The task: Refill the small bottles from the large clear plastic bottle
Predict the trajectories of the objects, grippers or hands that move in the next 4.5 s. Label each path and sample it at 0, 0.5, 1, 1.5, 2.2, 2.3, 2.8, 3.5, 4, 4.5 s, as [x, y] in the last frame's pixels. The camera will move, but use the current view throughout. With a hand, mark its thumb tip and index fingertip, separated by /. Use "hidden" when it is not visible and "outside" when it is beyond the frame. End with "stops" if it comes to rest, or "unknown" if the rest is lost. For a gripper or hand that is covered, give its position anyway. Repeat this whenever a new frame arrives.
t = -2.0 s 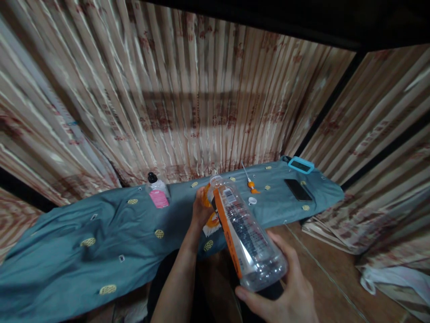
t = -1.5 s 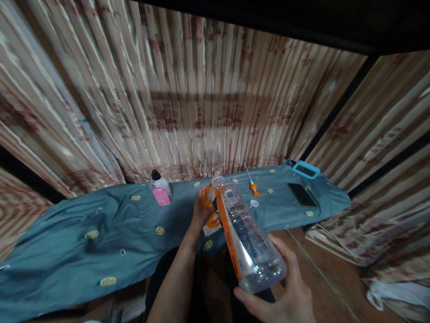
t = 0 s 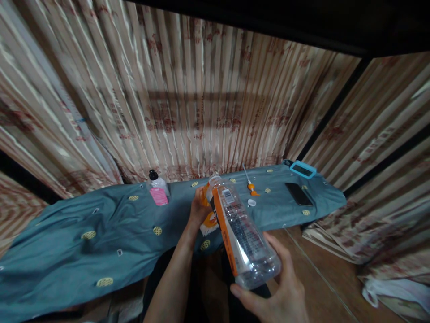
right hand: [240, 275]/[264, 236] [239, 277]/[264, 238] [239, 275]/[264, 237] [240, 278]/[264, 238] [241, 278]/[264, 237] [241, 278]/[264, 237] [242, 275]/[264, 238] [243, 275]/[268, 240] [243, 273]/[271, 239] [245, 278]/[272, 241]

